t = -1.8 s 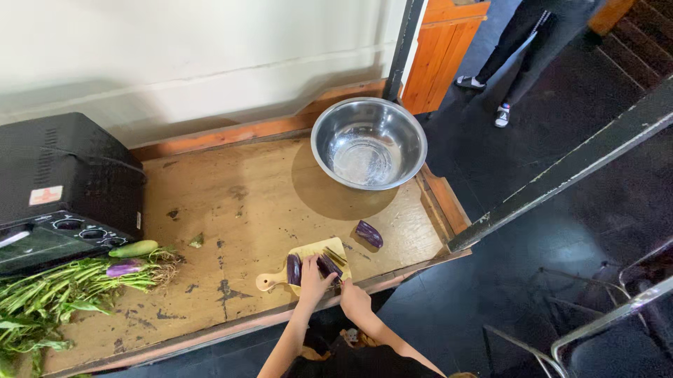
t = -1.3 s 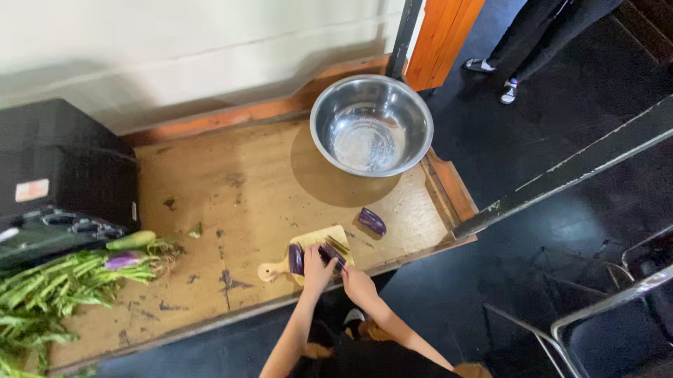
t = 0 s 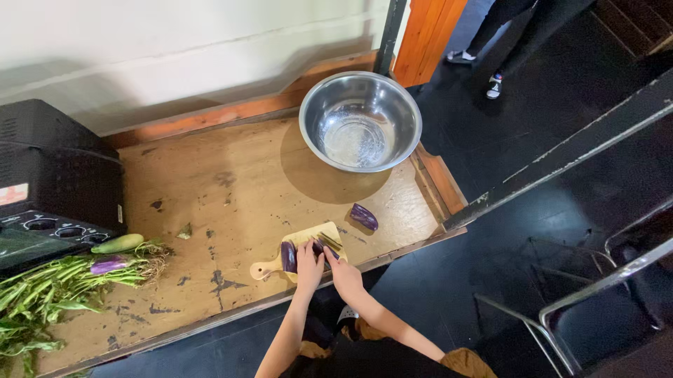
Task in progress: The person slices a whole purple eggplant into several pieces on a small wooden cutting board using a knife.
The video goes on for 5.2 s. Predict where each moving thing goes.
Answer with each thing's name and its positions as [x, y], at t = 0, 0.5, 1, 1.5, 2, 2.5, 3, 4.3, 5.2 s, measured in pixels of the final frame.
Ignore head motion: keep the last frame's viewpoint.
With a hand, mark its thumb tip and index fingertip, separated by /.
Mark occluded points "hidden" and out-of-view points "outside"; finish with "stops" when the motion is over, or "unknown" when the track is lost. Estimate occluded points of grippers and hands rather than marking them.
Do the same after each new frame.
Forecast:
pink-handled knife: [326, 252] [328, 252] [326, 251] [324, 251] [333, 261] [330, 260] [336, 260] [343, 256] [340, 251]
right hand: [338, 269]/[326, 247] [338, 270]/[328, 249] [336, 269]/[327, 250] [335, 266]/[324, 247] [354, 284]/[339, 261] [349, 275]/[333, 257] [353, 279]/[341, 261] [345, 264]/[347, 265] [344, 259]/[347, 260]

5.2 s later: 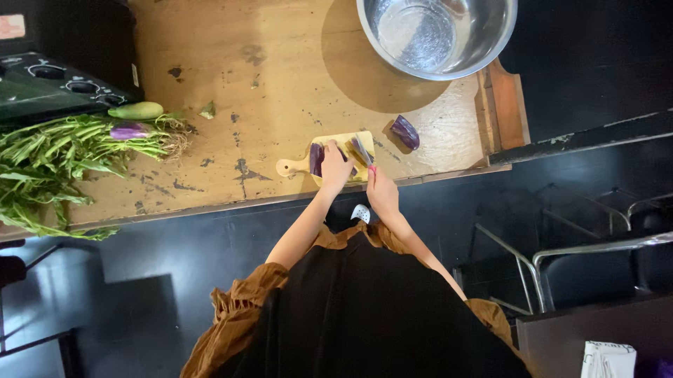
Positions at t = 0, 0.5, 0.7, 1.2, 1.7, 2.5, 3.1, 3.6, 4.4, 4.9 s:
pink-handled knife: [367, 161] [367, 160] [369, 164] [365, 173] [364, 173] [367, 168] [362, 167] [366, 170] stops
left hand: [352, 158]/[337, 145] [354, 159]/[351, 151] [355, 159]/[353, 152] [352, 159]/[350, 153] [353, 161]/[350, 157] [352, 162]/[349, 158] [350, 160]/[350, 154] [347, 162]/[348, 157] stops

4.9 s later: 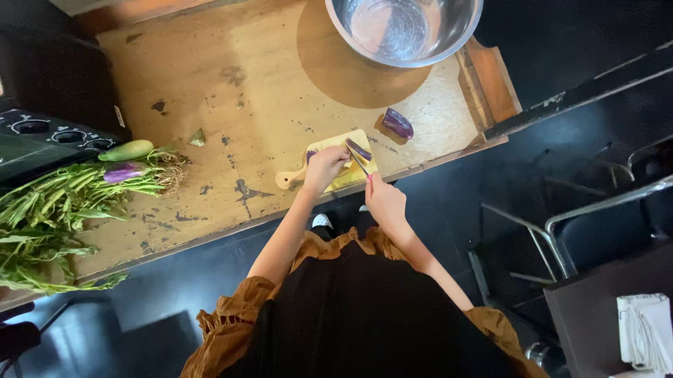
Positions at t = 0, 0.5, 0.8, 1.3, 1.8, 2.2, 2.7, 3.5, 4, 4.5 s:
pink-handled knife: [365, 172] [367, 168] [360, 170] [361, 170] [364, 166] [361, 163] [355, 160] [358, 166] [361, 163] [367, 171]
right hand: [368, 179]/[374, 181] [368, 177]/[373, 180] [362, 177]/[367, 180] [363, 177]/[369, 180] [364, 173]/[370, 177] [360, 171]/[366, 174] [358, 167]/[364, 170] [361, 172]/[367, 174] [362, 170]/[367, 174] [370, 180]/[376, 184]

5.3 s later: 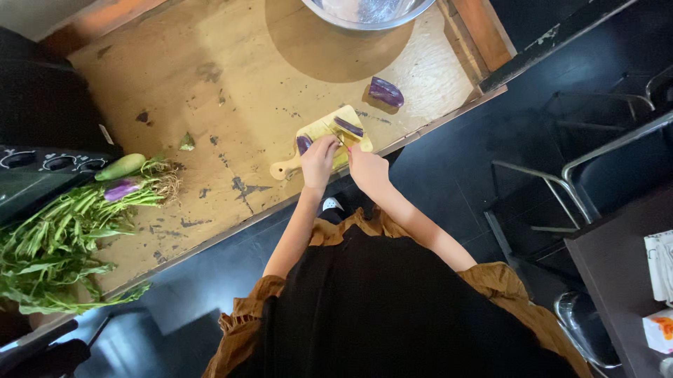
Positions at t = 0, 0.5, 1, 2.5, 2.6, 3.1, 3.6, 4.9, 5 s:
pink-handled knife: [346, 147] [350, 149] [349, 144] [356, 146] [355, 148] [352, 146] [350, 145] [369, 146] [375, 146]
purple eggplant piece: [339, 144] [341, 142] [340, 140] [339, 138] [339, 140] hidden hidden [326, 116] [327, 111]
left hand: [336, 144]/[334, 138] [335, 145]/[342, 131] [332, 142]/[339, 129] [335, 135]/[343, 127] [336, 135]/[342, 129] [340, 140]/[345, 133] [336, 144]/[343, 133] [320, 128]/[315, 124] [326, 130]/[323, 126]
right hand: [349, 152]/[356, 155] [353, 155]/[359, 155] [352, 146]/[357, 150] [360, 152]/[367, 156] [360, 153]/[366, 156] [357, 146]/[362, 149] [353, 147]/[358, 150] [376, 151]/[381, 154] [380, 150]/[384, 152]

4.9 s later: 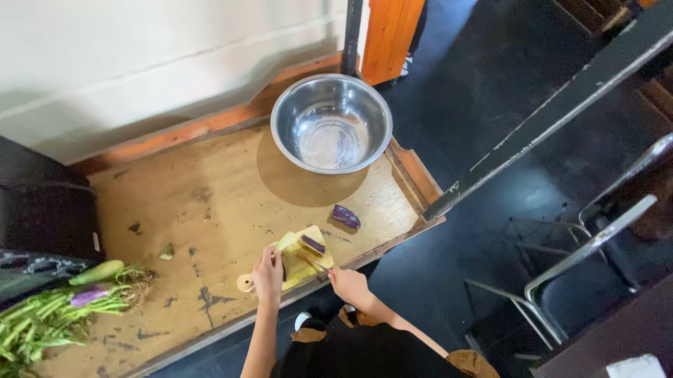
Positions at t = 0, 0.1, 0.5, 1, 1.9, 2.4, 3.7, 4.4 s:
pink-handled knife: [324, 269] [329, 268] [340, 266] [337, 264] [337, 254] [337, 260] [339, 259] [345, 253]
purple eggplant piece: [284, 243] [286, 237] [299, 253] [295, 255] [288, 259] [288, 249] [311, 249] [310, 259]
left hand: [278, 253]/[274, 250] [283, 255]/[281, 252] [310, 275]/[307, 260] [312, 266]/[304, 252] [309, 273]/[293, 254] [301, 265]/[296, 249] [315, 263]/[300, 241] [308, 264]/[298, 245]
right hand: [330, 273]/[335, 276] [333, 272]/[338, 274] [345, 270]/[350, 272] [344, 272]/[349, 275] [340, 259]/[344, 259] [341, 264]/[346, 268] [345, 265]/[347, 265] [349, 254]/[350, 253]

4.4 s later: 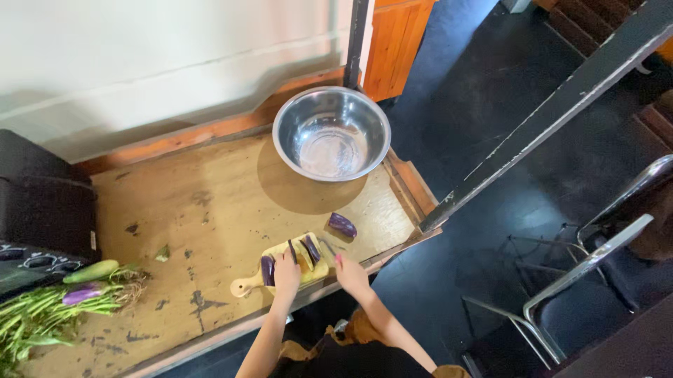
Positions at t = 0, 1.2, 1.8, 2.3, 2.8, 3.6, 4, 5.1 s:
pink-handled knife: [334, 254] [328, 261] [328, 261] [334, 238] [345, 224] [312, 278] [317, 267] [315, 265]
purple eggplant half: [268, 270] [268, 270] [268, 270] [268, 270] [268, 245] [283, 279] [271, 259] [281, 263]
left hand: [297, 263]/[288, 244] [305, 261]/[296, 244] [302, 261]/[294, 241] [317, 256]/[324, 240] [266, 238]/[264, 232] [293, 282]/[279, 270] [275, 262]/[268, 250] [282, 262]/[278, 253]
right hand: [338, 255]/[340, 255] [330, 268]/[335, 269] [328, 270]/[332, 268] [333, 254]/[326, 250] [344, 233]/[338, 232] [311, 281]/[306, 281] [315, 270]/[309, 269] [320, 275]/[317, 280]

